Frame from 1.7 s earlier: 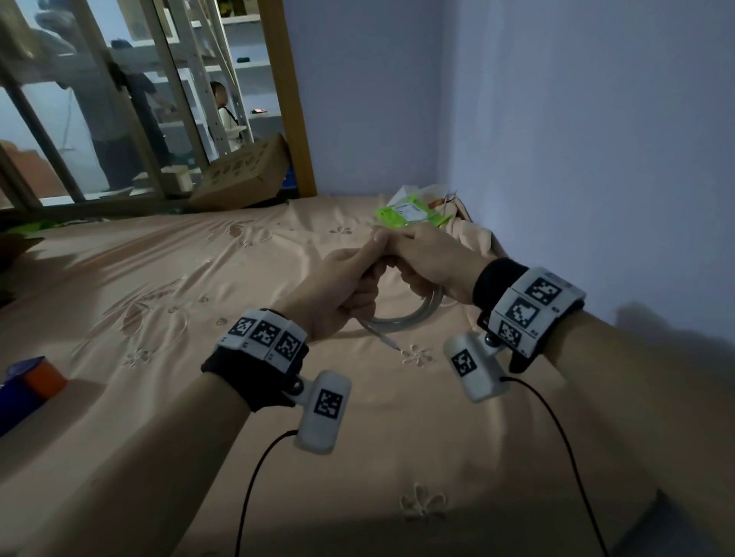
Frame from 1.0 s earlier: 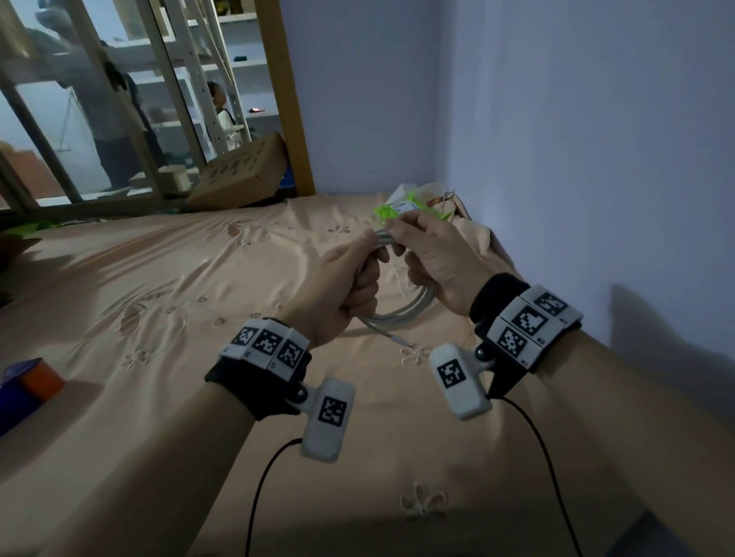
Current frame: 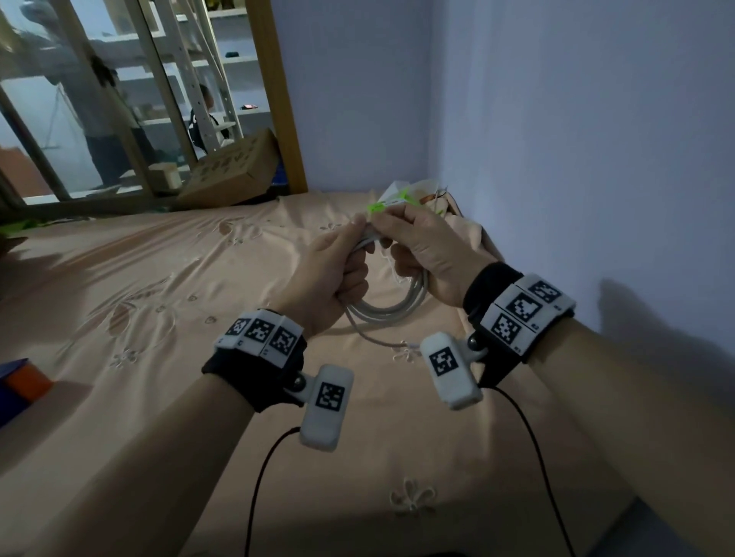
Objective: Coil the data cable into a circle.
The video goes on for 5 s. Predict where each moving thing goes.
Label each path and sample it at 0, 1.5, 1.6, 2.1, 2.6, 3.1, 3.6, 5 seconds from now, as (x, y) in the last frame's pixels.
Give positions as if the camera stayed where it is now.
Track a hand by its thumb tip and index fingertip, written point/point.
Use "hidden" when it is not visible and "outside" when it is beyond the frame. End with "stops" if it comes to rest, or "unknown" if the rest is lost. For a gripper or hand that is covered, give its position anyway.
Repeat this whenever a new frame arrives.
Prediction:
grey-white data cable: (385, 277) (367, 247) (368, 242) (365, 252) (377, 277) (380, 293) (385, 279) (396, 283)
left hand: (357, 216)/(367, 250) (331, 206)/(338, 238) (327, 198)/(336, 231) (326, 206)/(333, 240) (354, 231)/(356, 261) (360, 228)/(363, 272) (358, 239)/(364, 264) (374, 217)/(382, 262)
right hand: (374, 215)/(382, 223) (408, 243)/(397, 262) (408, 277)/(404, 288) (410, 272)/(417, 250) (374, 223)/(365, 214) (369, 243)/(352, 255) (388, 215)/(388, 254) (375, 226)/(388, 231)

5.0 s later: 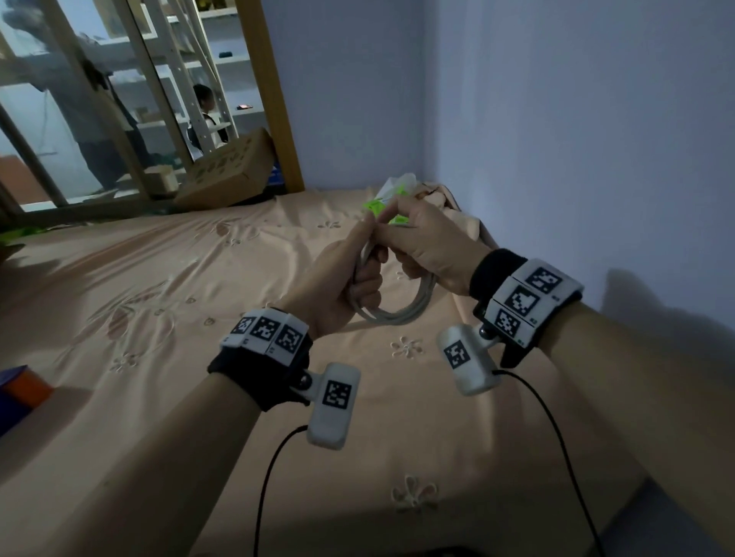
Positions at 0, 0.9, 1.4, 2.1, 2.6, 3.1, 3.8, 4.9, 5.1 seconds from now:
grey-white data cable: (392, 279) (395, 271) (393, 252) (381, 256) (365, 239) (381, 256) (387, 270) (389, 286) (390, 288)
left hand: (367, 213)/(377, 258) (369, 211)/(370, 251) (357, 213)/(363, 252) (342, 207)/(343, 246) (318, 197)/(329, 236) (344, 219)/(357, 263) (350, 228)/(361, 271) (358, 225)/(362, 274) (365, 224)/(373, 269)
right hand: (370, 222)/(383, 226) (379, 209)/(386, 211) (398, 197)/(416, 207) (385, 195)/(396, 219) (396, 211)/(377, 227) (385, 202)/(388, 225) (402, 208)/(413, 233) (376, 200)/(381, 242) (377, 185)/(369, 241)

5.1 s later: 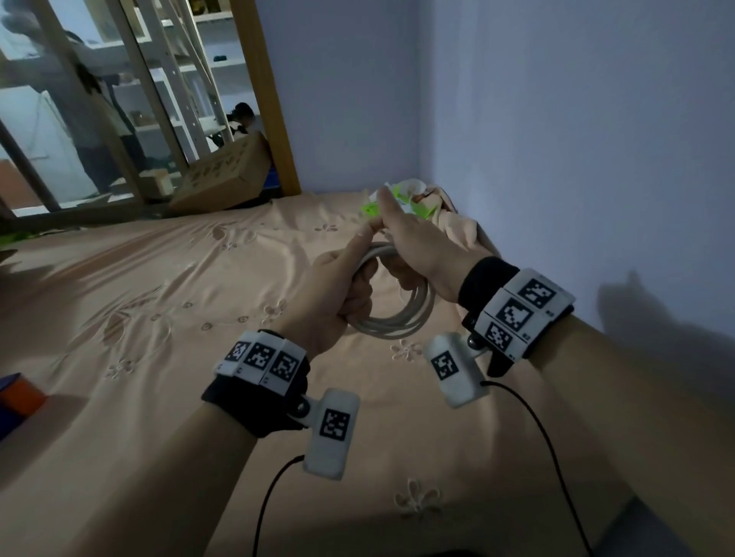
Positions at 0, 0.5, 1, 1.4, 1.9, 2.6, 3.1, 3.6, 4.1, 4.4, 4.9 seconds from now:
grey-white data cable: (390, 291) (390, 298) (382, 278) (386, 291) (387, 299) (387, 298) (381, 282) (385, 278) (392, 294) (382, 274) (380, 273)
left hand: (366, 226)/(374, 272) (366, 230)/(370, 283) (344, 235)/(346, 271) (355, 252)/(369, 283) (359, 232)/(366, 279) (363, 228)/(365, 274) (344, 236)/(350, 277) (339, 231)/(346, 269) (368, 229)/(365, 281) (334, 222)/(352, 261) (338, 224)/(353, 274)
right hand: (377, 188)/(369, 244) (382, 237)/(368, 249) (392, 226)/(399, 242) (373, 236)/(371, 250) (371, 236)/(370, 258) (367, 226)/(368, 250) (390, 218)/(405, 241) (389, 212)/(401, 240) (370, 214)/(385, 240) (385, 213)/(385, 233) (380, 207)/(397, 246)

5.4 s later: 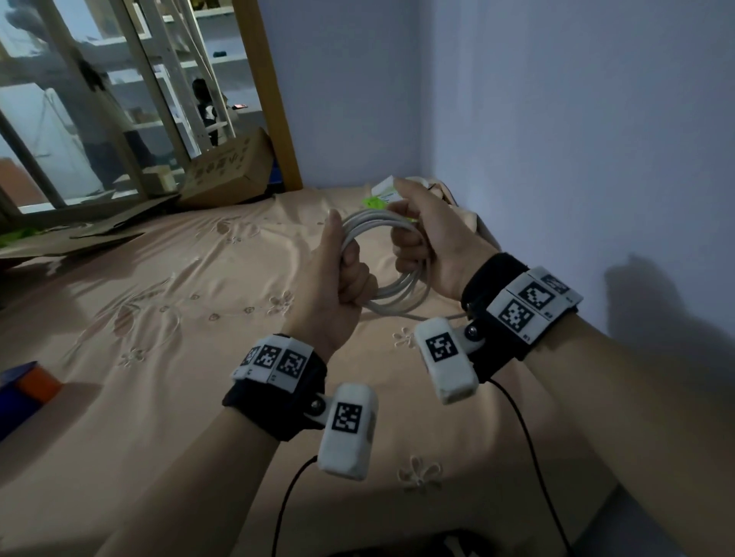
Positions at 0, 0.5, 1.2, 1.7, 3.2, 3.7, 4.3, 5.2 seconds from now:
grey-white data cable: (382, 261) (393, 276) (341, 235) (347, 246) (384, 286) (383, 288) (388, 282) (389, 319)
left hand: (336, 215)/(344, 265) (368, 220)/(356, 264) (283, 198)/(297, 243) (295, 212)/(310, 255) (356, 238)/(377, 264) (357, 251)/(372, 275) (358, 257)/(389, 265) (380, 291)/(365, 319)
right hand: (393, 182)/(397, 215) (361, 200)/(372, 236) (391, 267)/(403, 256) (395, 241)/(400, 230) (375, 231)/(368, 237) (381, 224)/(399, 247) (379, 221)/(396, 238) (372, 257)/(384, 286)

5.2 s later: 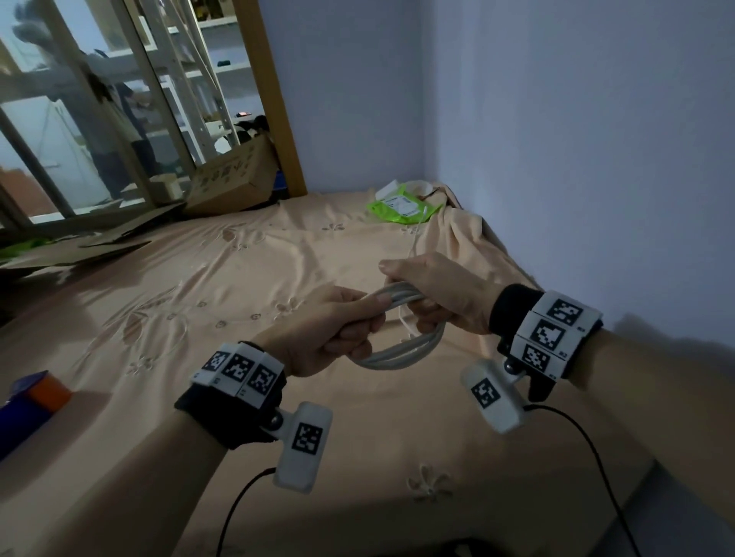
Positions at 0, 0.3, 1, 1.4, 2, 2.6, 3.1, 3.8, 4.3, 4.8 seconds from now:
grey-white data cable: (396, 325) (386, 295) (383, 288) (383, 288) (378, 284) (380, 286) (388, 304) (344, 261) (376, 277) (393, 317)
left hand: (387, 297)/(372, 326) (363, 258)/(362, 290) (353, 238)/(354, 281) (348, 239)/(364, 281) (334, 236)/(348, 279) (336, 240)/(347, 285) (360, 243)/(362, 286) (292, 231)/(314, 263) (337, 241)/(352, 281) (389, 248)/(394, 291)
right hand: (378, 263)/(391, 292) (379, 232)/(400, 258) (372, 223)/(377, 259) (379, 234)/(389, 263) (374, 224)/(388, 262) (383, 223)/(390, 262) (366, 237)/(379, 269) (411, 233)/(395, 246) (390, 201)/(382, 252) (381, 206)/(366, 275)

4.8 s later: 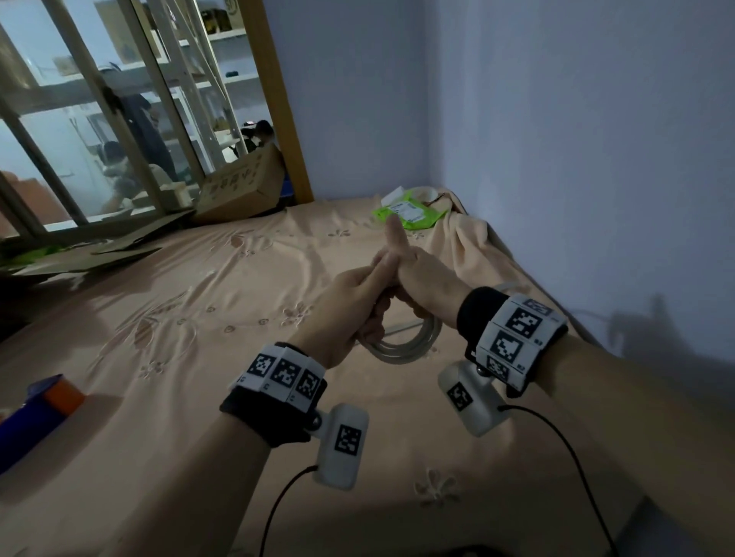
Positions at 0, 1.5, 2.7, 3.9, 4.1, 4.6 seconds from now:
grey-white data cable: (400, 322) (406, 308) (382, 284) (394, 300) (376, 284) (379, 277)
left hand: (395, 254)/(400, 296) (376, 265)/(397, 288) (345, 240)/(353, 275) (361, 248)/(369, 281) (341, 251)/(345, 278) (331, 246)/(347, 274)
right hand: (387, 212)/(372, 280) (385, 253)/(403, 279) (390, 220)/(392, 259) (370, 235)/(381, 274) (388, 224)/(382, 274) (420, 202)/(391, 242)

